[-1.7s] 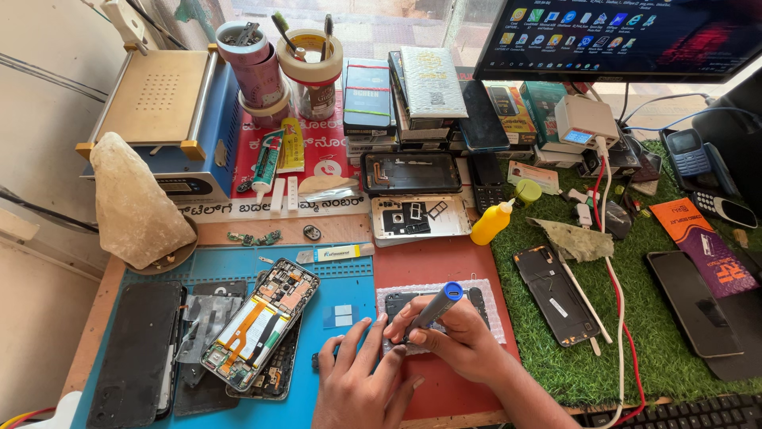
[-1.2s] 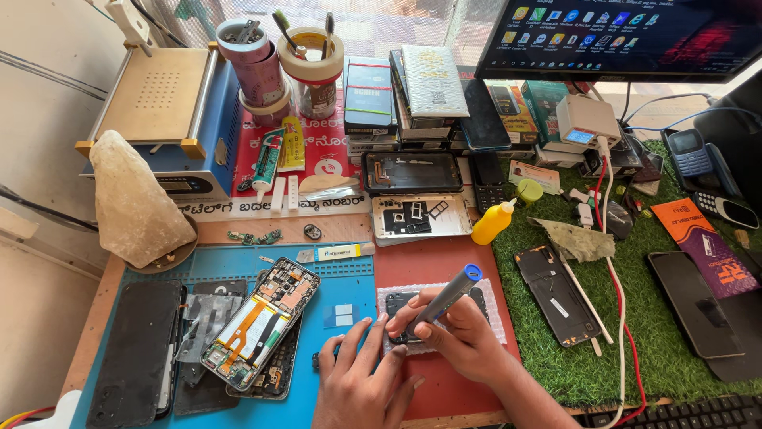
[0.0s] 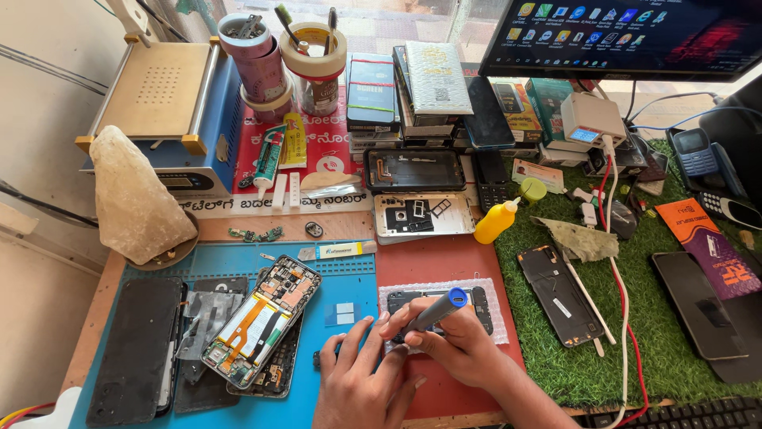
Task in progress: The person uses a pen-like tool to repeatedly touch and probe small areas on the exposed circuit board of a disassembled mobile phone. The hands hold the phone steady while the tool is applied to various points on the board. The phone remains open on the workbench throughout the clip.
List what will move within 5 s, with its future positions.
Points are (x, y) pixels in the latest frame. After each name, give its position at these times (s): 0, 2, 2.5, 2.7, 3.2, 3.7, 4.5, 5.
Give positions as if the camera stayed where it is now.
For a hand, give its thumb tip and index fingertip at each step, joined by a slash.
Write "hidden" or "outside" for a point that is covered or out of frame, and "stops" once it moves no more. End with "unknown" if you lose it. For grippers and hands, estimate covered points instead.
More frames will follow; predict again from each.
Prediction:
grey electric screwdriver with blue cap: (431, 315) (470, 268) (497, 250) (513, 233) (575, 272) (571, 312) (548, 322) (544, 319)
right hand: (407, 337)/(401, 321) (449, 291)/(440, 268) (474, 270)/(468, 247) (484, 253)/(483, 231) (545, 285)/(540, 267) (538, 319)/(534, 310) (511, 328)/(502, 325) (511, 329)/(512, 302)

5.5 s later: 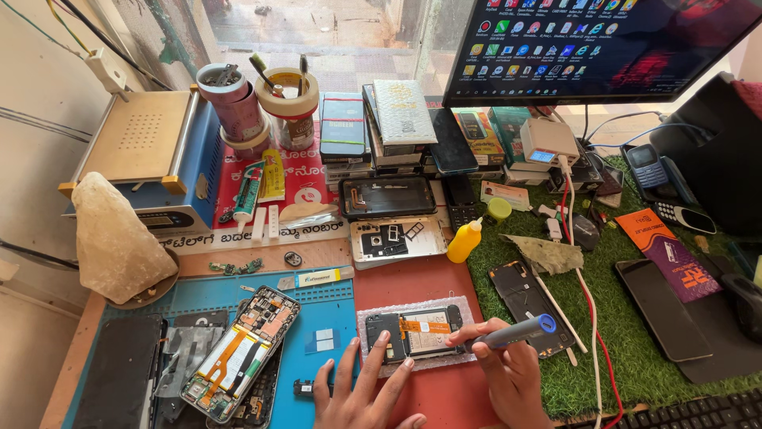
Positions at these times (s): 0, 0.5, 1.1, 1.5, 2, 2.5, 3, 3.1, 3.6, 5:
grey electric screwdriver with blue cap: (510, 335) (513, 336) (515, 336) (519, 334) (552, 334) (642, 344) (626, 339) (582, 322) (545, 321) (535, 327)
right hand: (477, 342)/(464, 339) (480, 347)/(479, 324) (482, 346)/(481, 320) (484, 346)/(484, 318) (519, 338)/(520, 308) (603, 330)/(626, 312) (586, 329)/(590, 309) (551, 327)/(550, 305) (510, 331)/(512, 308) (503, 336)/(504, 315)

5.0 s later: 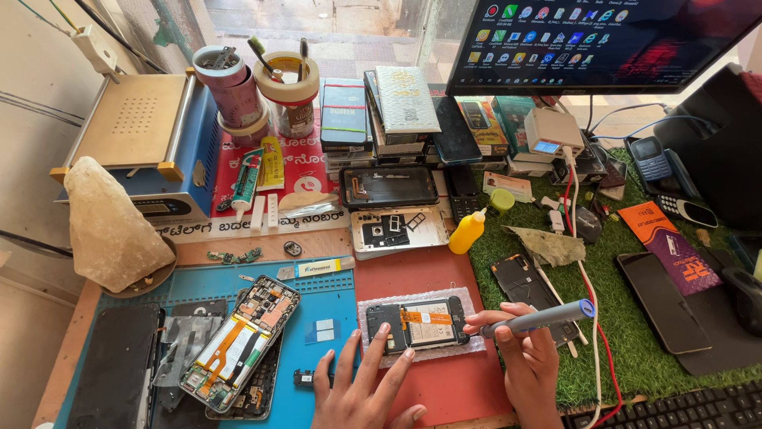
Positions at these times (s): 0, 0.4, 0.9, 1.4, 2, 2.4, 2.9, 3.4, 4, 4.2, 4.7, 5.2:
grey electric screwdriver with blue cap: (536, 319) (537, 319) (601, 323) (547, 315) (524, 307) (508, 290) (516, 288) (525, 292) (550, 295) (558, 296) (588, 296) (591, 298)
opened black phone with white battery and orange flex cable: (417, 324) (416, 324) (417, 325) (417, 324) (415, 323) (417, 320) (417, 313) (422, 317) (423, 317) (417, 302) (424, 329) (425, 292)
bubble wrap sheet: (420, 328) (420, 328) (420, 328) (420, 328) (420, 328) (420, 328) (420, 328) (420, 328) (427, 323) (421, 307) (431, 339) (434, 299)
left hand: (422, 407)/(405, 357) (422, 407)/(405, 357) (423, 407)/(406, 357) (423, 406)/(406, 356) (424, 406)/(409, 364) (427, 403)/(409, 352) (426, 376)/(409, 333) (427, 350)/(435, 272) (427, 353)/(431, 274) (422, 335)/(424, 261) (428, 359)/(430, 272) (427, 323)/(420, 253)
right hand: (503, 328)/(504, 307) (503, 328)/(504, 307) (560, 322)/(560, 301) (509, 318)/(512, 301) (487, 314)/(486, 307) (478, 301)/(475, 293) (485, 301)/(485, 287) (492, 306)/(494, 288) (516, 302)/(518, 284) (524, 301)/(526, 283) (552, 298)/(551, 281) (552, 299)/(552, 282)

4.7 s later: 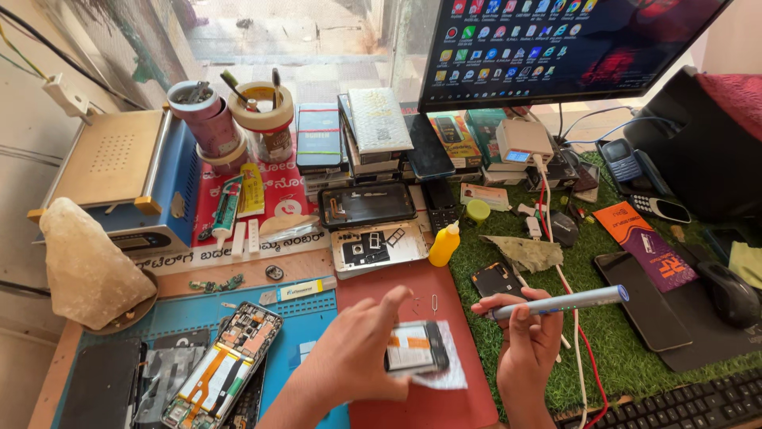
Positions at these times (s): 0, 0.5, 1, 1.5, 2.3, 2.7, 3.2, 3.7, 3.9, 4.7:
grey electric screwdriver with blue cap: (557, 304) (560, 305) (554, 315) (523, 302) (515, 304) (513, 305) (511, 306) (515, 307) (522, 309) (594, 319)
opened black phone with white battery and orange flex cable: (399, 348) (399, 310) (407, 331) stops
bubble wrap sheet: (410, 356) (410, 316) (414, 333) stops
left hand: (404, 378)/(403, 290) (404, 341)/(391, 272) (417, 363)/(410, 296) stops
right hand: (523, 308)/(522, 290) (523, 309)/(522, 292) (515, 308)/(517, 295) (493, 312)/(493, 295) (483, 314)/(485, 298) (478, 317)/(481, 299) (477, 318)/(479, 301) (480, 317)/(484, 297) (488, 316)/(494, 298) (556, 312)/(569, 293)

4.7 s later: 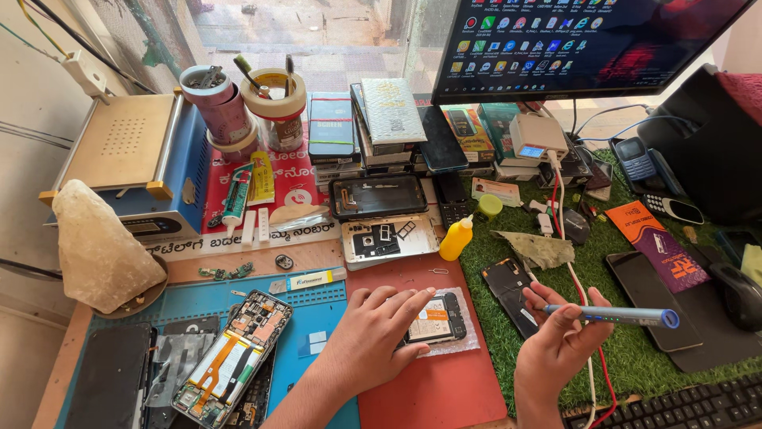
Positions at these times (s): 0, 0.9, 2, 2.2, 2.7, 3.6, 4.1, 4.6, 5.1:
grey electric screwdriver with blue cap: (611, 315) (610, 314) (525, 299) (524, 299) (525, 301) (488, 285) (497, 279) (507, 276) (508, 276)
right hand: (573, 306)/(586, 288) (576, 309)/(591, 288) (488, 303)/(497, 291) (487, 304)/(496, 292) (489, 304)/(496, 292) (463, 299)/(465, 290) (467, 296)/(469, 290) (474, 293)/(472, 284) (477, 293)/(476, 280)

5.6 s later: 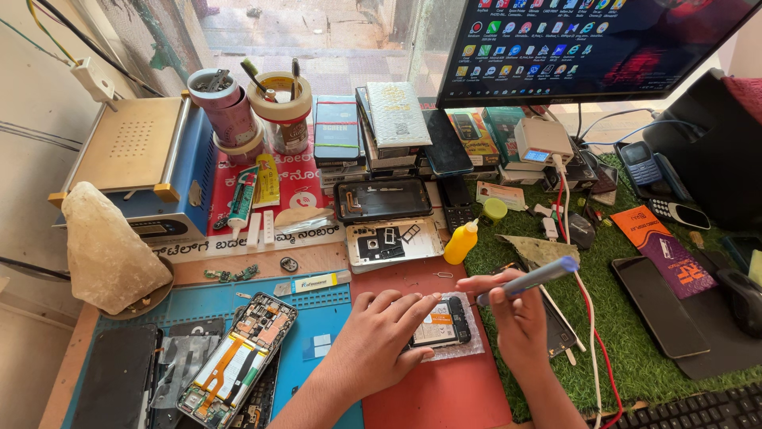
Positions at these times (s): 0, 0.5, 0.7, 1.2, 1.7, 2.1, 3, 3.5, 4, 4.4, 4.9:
grey electric screwdriver with blue cap: (527, 280) (527, 276) (525, 276) (525, 275) (520, 275) (516, 278) (517, 277) (518, 277) (531, 275) (574, 282) (604, 277)
right hand: (496, 291)/(494, 282) (493, 286)/(497, 276) (492, 285)/(495, 277) (491, 285)/(494, 277) (486, 287)/(488, 281) (482, 288)/(483, 282) (484, 288)/(484, 277) (485, 288)/(485, 277) (498, 284)/(501, 271) (540, 278)/(550, 269) (569, 275)/(580, 264)

